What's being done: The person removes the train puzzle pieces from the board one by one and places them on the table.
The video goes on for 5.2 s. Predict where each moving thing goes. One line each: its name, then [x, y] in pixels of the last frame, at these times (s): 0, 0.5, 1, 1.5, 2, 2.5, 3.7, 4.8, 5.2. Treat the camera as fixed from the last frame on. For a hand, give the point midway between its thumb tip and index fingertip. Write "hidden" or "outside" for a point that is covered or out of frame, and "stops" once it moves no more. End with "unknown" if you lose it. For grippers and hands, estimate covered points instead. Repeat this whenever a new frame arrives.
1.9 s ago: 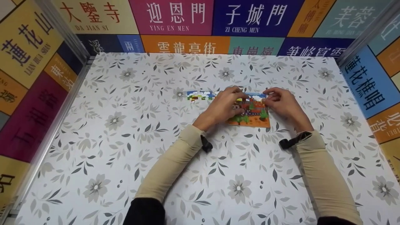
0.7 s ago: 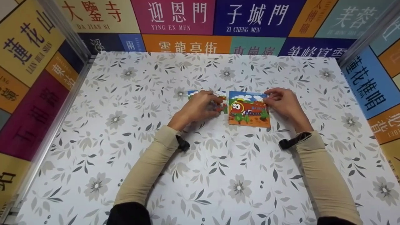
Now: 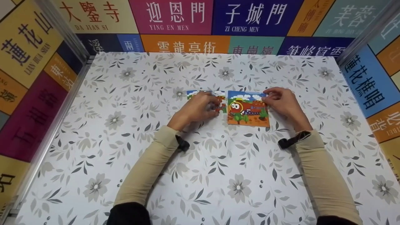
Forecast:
red train-body puzzle piece with wheels: [248, 109] [248, 109] [248, 109] [248, 108] [244, 106] [246, 107] [245, 104] [212, 101] [205, 105]
left hand: [223, 107] [239, 108] [248, 108] [250, 108] [251, 106] [251, 102] [249, 98] [214, 96] [208, 99]

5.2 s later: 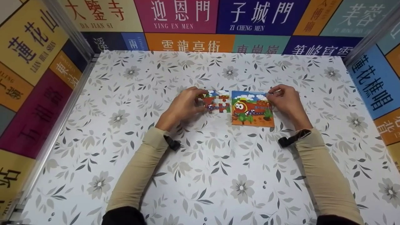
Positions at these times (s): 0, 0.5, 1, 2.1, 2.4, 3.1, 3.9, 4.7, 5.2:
train-face puzzle piece: [239, 108] [239, 108] [239, 108] [239, 108] [239, 108] [240, 107] [240, 106] [240, 105] [230, 98]
left hand: [212, 98] [211, 104] [212, 105] [244, 105] [243, 105] [244, 105] [245, 104] [245, 103] [233, 97]

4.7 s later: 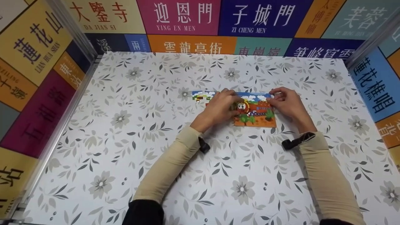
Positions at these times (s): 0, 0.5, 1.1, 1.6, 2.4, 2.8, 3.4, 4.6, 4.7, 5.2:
train-face puzzle piece: [241, 107] [231, 100] [213, 98] [205, 100] [197, 107] stops
left hand: [246, 105] [234, 98] [215, 95] [207, 98] [199, 105] [199, 106] [200, 105] [242, 108] [245, 109] [259, 113]

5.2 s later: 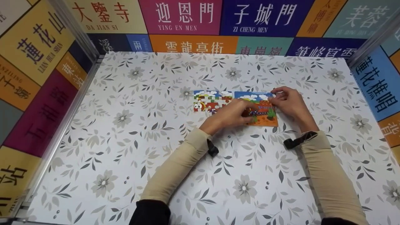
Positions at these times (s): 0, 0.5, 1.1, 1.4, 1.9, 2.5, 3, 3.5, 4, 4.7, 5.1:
orange corner puzzle piece with cactus: [271, 119] [271, 119] [272, 119] [272, 119] [271, 118] [270, 116] [269, 115] [264, 110] [247, 103] [233, 111] [229, 118]
left hand: [261, 112] [268, 118] [272, 117] [273, 118] [274, 114] [274, 114] [271, 118] [267, 106] [248, 99] [235, 109] [231, 117]

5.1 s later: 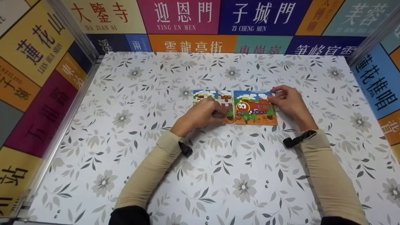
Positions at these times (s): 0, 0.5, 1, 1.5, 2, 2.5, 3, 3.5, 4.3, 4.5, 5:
orange edge puzzle piece with green patch: [256, 119] [256, 119] [256, 119] [256, 119] [256, 119] [256, 119] [258, 119] [259, 117] [259, 117] [258, 116] [245, 104]
left hand: [231, 116] [230, 120] [231, 119] [230, 118] [247, 116] [260, 114] [263, 113] [264, 111] [262, 114] [262, 114] [250, 101]

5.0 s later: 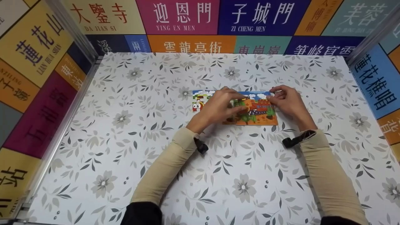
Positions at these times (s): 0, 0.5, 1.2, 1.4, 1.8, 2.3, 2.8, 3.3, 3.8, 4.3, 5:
orange edge puzzle piece with green patch: [244, 104] [229, 101] [216, 116] [215, 120] [216, 121] [213, 121] [213, 120] hidden hidden hidden hidden
left hand: [250, 101] [233, 97] [221, 114] [219, 117] [218, 120] [215, 119] [217, 119] [230, 114] [244, 114] [248, 115] [249, 114]

